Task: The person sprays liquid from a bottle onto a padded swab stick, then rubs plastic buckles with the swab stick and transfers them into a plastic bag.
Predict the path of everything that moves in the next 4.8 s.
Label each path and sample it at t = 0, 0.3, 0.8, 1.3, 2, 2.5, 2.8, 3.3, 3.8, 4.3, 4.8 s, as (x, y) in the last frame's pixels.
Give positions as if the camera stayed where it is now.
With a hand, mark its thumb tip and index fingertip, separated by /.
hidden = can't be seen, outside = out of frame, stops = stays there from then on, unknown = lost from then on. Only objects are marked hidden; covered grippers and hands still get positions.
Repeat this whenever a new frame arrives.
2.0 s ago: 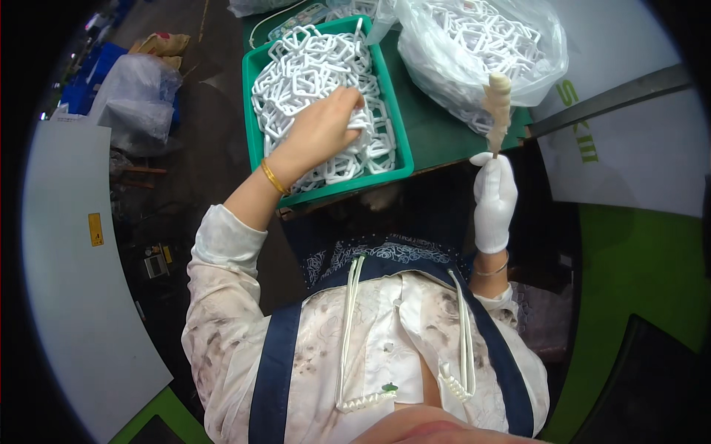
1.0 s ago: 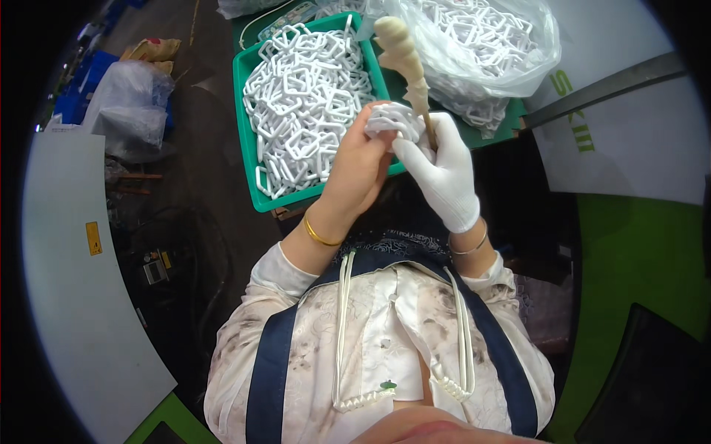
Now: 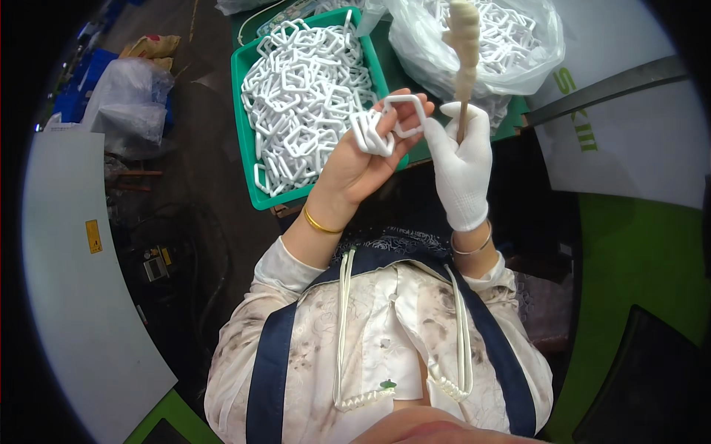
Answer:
padded swab stick: (465, 61) (465, 67) (396, 92) (420, 94) (362, 133) (367, 142) (400, 140) (533, 121) (543, 136) (504, 113) (495, 108)
bunch of white plastic buckles: (384, 124) (387, 119) (376, 121) (369, 115) (375, 108) (380, 101) (367, 101) (342, 9) hidden hidden hidden
left hand: (389, 108)/(410, 92) (385, 110)/(406, 88) (371, 109)/(401, 79) (360, 106)/(391, 81) (348, 92)/(391, 74) (365, 91)/(395, 69) (360, 88)/(391, 66) outside (404, 20)/outside (354, 123)/(361, 101) (349, 98)/(350, 89)
right hand: (429, 121)/(441, 116) (423, 126)/(441, 118) (424, 140)/(414, 151) (438, 145)/(428, 156) (402, 173)/(403, 172) (410, 177)/(414, 180) (437, 178)/(434, 184) (517, 164)/(497, 175) (526, 175)/(506, 182) (496, 159)/(478, 169) (488, 154)/(471, 165)

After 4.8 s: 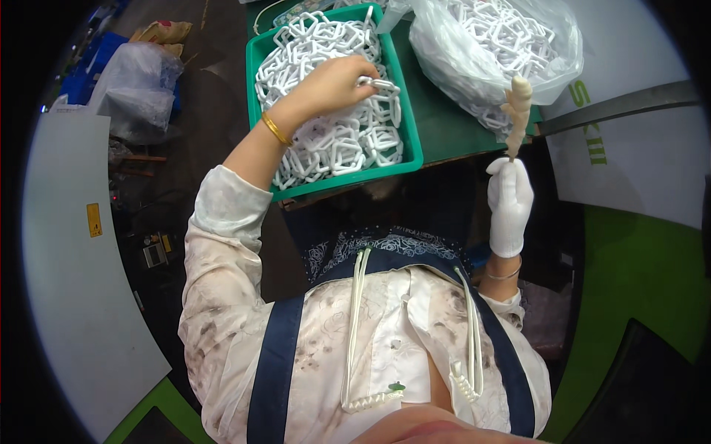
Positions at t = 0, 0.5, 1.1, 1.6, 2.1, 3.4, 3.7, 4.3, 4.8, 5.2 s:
padded swab stick: (519, 117) (519, 120) hidden hidden (483, 118) (430, 87) (491, 81) (452, 85) (422, 111) (497, 105)
bunch of white plastic buckles: (378, 85) (338, 102) (354, 86) (368, 72) (377, 92) (411, 134) (412, 134) (416, 130) (386, 122) (393, 100)
left hand: (371, 94)/(371, 85) (339, 107)/(351, 98) (363, 108)/(372, 102) (365, 69)/(373, 65) (369, 92)/(375, 84) (415, 114)/(443, 104) (409, 119)/(440, 104) (414, 122)/(436, 103) (383, 108)/(405, 84) (377, 86)/(395, 60)

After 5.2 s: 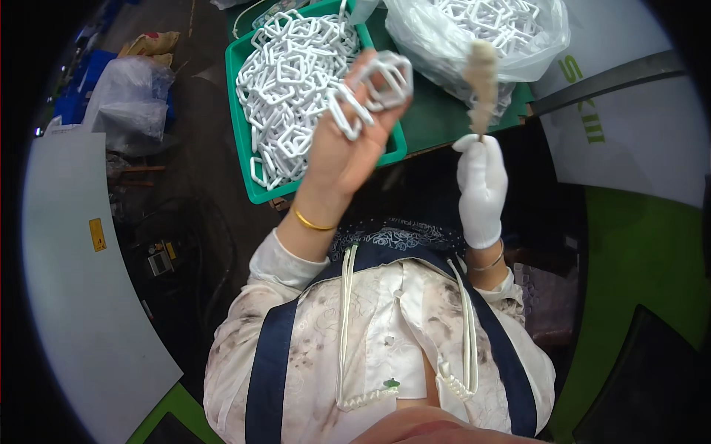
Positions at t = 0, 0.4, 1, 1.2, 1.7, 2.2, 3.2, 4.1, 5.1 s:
padded swab stick: (481, 89) (553, 114) (508, 106) (499, 105) (486, 106) (489, 112) (455, 114) (371, 75) (400, 82)
bunch of white plastic buckles: (372, 93) (493, 13) hidden hidden hidden hidden hidden hidden hidden
bunch of white plastic buckles: hidden hidden hidden hidden hidden (346, 43) (319, 50) (375, 140) (408, 128)
left hand: (353, 80)/(371, 53) (467, 13)/outside (324, 74)/(330, 43) (340, 68)/(337, 44) (337, 47)/(331, 44) (343, 45)/(350, 35) (309, 60)/(311, 50) (380, 128)/(392, 95) (397, 123)/(412, 99)
right hand: (475, 142)/(458, 148) (527, 156)/(506, 156) (496, 151)/(478, 156) (488, 150)/(471, 156) (478, 154)/(463, 159) (483, 158)/(465, 162) (456, 164)/(445, 168) (398, 126)/(391, 108) (407, 141)/(414, 121)

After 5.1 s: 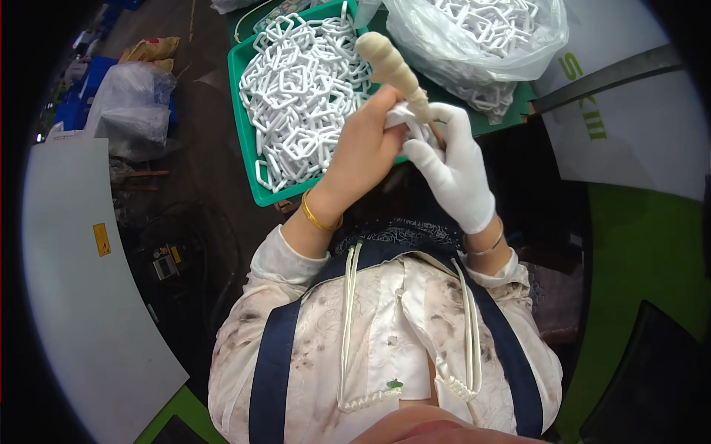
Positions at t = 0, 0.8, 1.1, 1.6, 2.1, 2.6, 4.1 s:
padded swab stick: (402, 80) (430, 80) (386, 138) (398, 147) (466, 115) (475, 84) (461, 103)
bunch of white plastic buckles: (411, 125) (384, 126) (376, 114) (370, 108) (370, 117) (396, 128) (391, 112)
left hand: (400, 121)/(414, 97) (395, 111)/(426, 85) (393, 102)/(422, 81) (390, 99)/(419, 79) (389, 103)/(415, 77) (404, 114)/(434, 91) (393, 111)/(407, 79)
right hand: (411, 138)/(417, 119) (434, 133)/(426, 127) (428, 168)/(424, 171) (440, 172)/(444, 180) (453, 163)/(452, 164) (440, 133)/(448, 124) (473, 148)/(460, 151)

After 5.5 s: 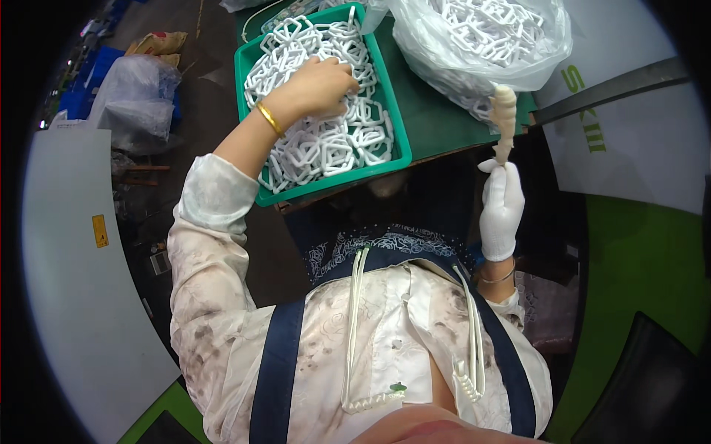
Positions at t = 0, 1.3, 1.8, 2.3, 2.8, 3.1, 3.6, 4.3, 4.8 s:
padded swab stick: (504, 124) (477, 122) (430, 110) (455, 94) (414, 120) (452, 119) (479, 83) (487, 89) (383, 141)
bunch of white plastic buckles: hidden (372, 106) (367, 96) (420, 131) (400, 107) (386, 109) (415, 129) (420, 127) (416, 123)
left hand: (340, 106)/(352, 92) (365, 112)/(362, 99) (351, 97)/(367, 80) (409, 122)/(419, 109) (401, 112)/(411, 90) (392, 98)/(411, 87) (421, 126)/(449, 100) (427, 126)/(440, 99) (420, 126)/(433, 92)
right hand: (499, 167)/(482, 167) (478, 166)/(463, 169) (446, 155)/(433, 156) (430, 153)/(435, 138) (442, 159)/(440, 152) (459, 162)/(452, 158) (451, 128)/(456, 122) (449, 135)/(459, 131) (427, 177)/(424, 179)

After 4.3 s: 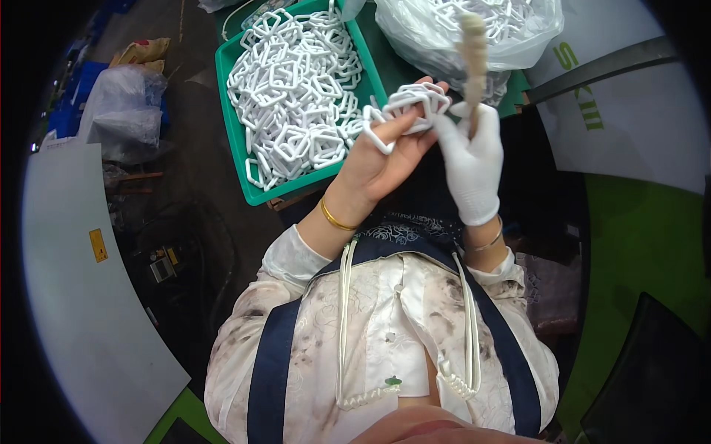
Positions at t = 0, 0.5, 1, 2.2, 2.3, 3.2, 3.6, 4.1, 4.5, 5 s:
padded swab stick: (474, 69) (370, 130) (525, 87) (593, 104) (586, 87) (554, 32) (589, 26) (562, 19) (543, 4) (512, 51)
bunch of white plastic buckles: (407, 112) (403, 108) (313, 25) hidden hidden hidden hidden hidden hidden hidden
open clear plastic bag of buckles: (469, 26) (469, 26) (469, 26) (469, 26) (469, 26) (468, 18) (485, 9) (466, 14) (459, 7) (455, 35)
left hand: (414, 111)/(426, 82) (406, 112)/(419, 75) outside (458, 20)/(483, 3) (475, 49)/(503, 27) outside outside outside (451, 68)/(459, 60) (440, 56)/(447, 35)
right hand: (438, 119)/(448, 114) (418, 163)/(415, 166) (511, 134)/(491, 137) (570, 135)/(548, 134) (571, 122)/(548, 123) (538, 49)/(541, 60) (568, 40)/(559, 42) (554, 37)/(553, 47) (572, 53)/(556, 49) (537, 83)/(531, 88)

